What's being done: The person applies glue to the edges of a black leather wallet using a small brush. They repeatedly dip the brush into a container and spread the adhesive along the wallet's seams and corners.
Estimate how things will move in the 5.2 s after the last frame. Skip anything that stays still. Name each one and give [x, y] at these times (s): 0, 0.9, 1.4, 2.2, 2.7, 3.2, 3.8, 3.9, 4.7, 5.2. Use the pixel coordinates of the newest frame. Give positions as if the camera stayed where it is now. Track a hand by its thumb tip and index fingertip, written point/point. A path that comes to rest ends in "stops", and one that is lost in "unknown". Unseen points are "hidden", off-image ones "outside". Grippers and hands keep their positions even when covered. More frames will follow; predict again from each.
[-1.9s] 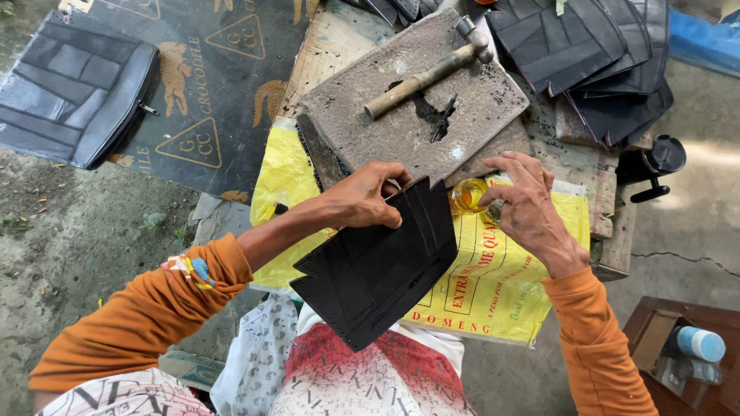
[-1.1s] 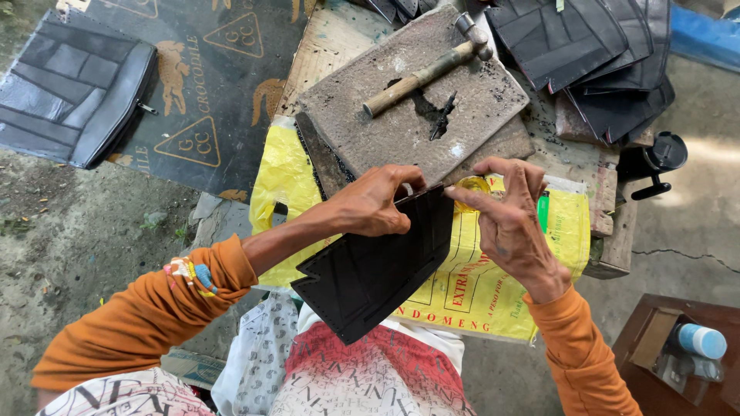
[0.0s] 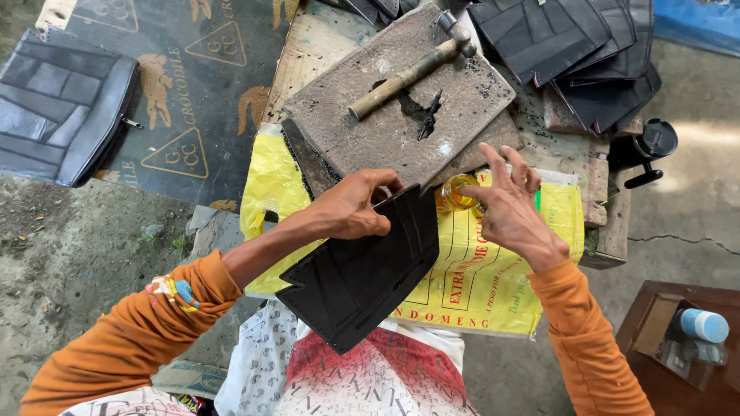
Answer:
left hand: [384, 226]/[398, 196] [389, 217]/[408, 189] stops
right hand: [494, 214]/[463, 194] [493, 191]/[473, 189] [468, 196]/[442, 182] [445, 246]/[435, 178] [442, 248]/[432, 179] [462, 230]/[445, 170] [436, 249]/[427, 186] [442, 238]/[429, 186] [474, 210]/[447, 184] [447, 239]/[431, 178]

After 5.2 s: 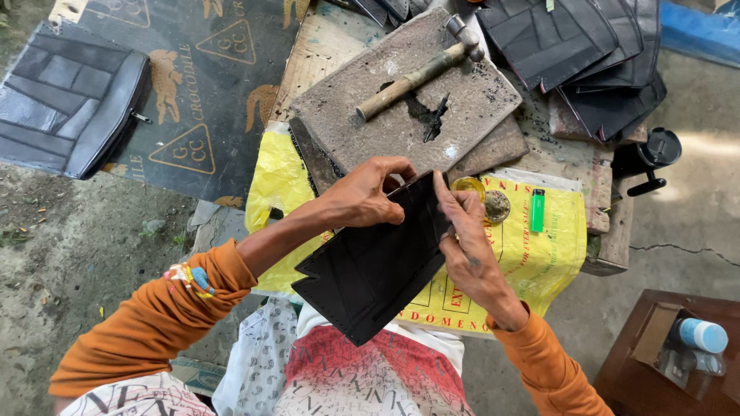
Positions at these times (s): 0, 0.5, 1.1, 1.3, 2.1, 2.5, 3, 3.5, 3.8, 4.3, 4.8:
right hand: [451, 237]/[437, 176] [487, 228]/[487, 182] [502, 214]/[474, 195] [498, 215]/[470, 196] [496, 207]/[476, 205] [475, 204]/[445, 180] [469, 210]/[435, 184] [472, 206]/[435, 185] [476, 196]/[453, 173] [458, 208]/[433, 185] [454, 213]/[438, 175]

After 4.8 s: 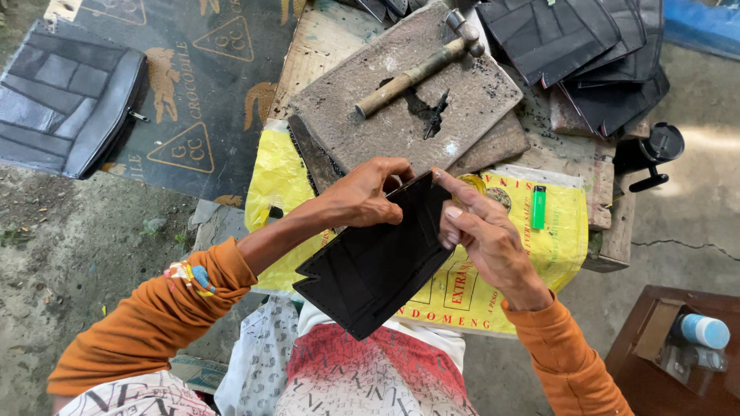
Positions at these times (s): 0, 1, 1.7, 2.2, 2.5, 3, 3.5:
black leather wallet: [378, 255] [384, 248] [445, 150] [373, 165] [342, 180] [350, 195] [354, 194]
left hand: [398, 216]/[411, 192] [398, 210]/[413, 191] [276, 251]/[282, 253] [402, 225]/[398, 205] [373, 227]/[361, 203] [375, 241]/[363, 215] [378, 241]/[368, 217]
right hand: [454, 213]/[438, 175] [456, 223]/[494, 147] [523, 193]/[612, 113] [447, 197]/[482, 141] [510, 200]/[489, 188] [498, 200]/[480, 201] [481, 201]/[460, 174]

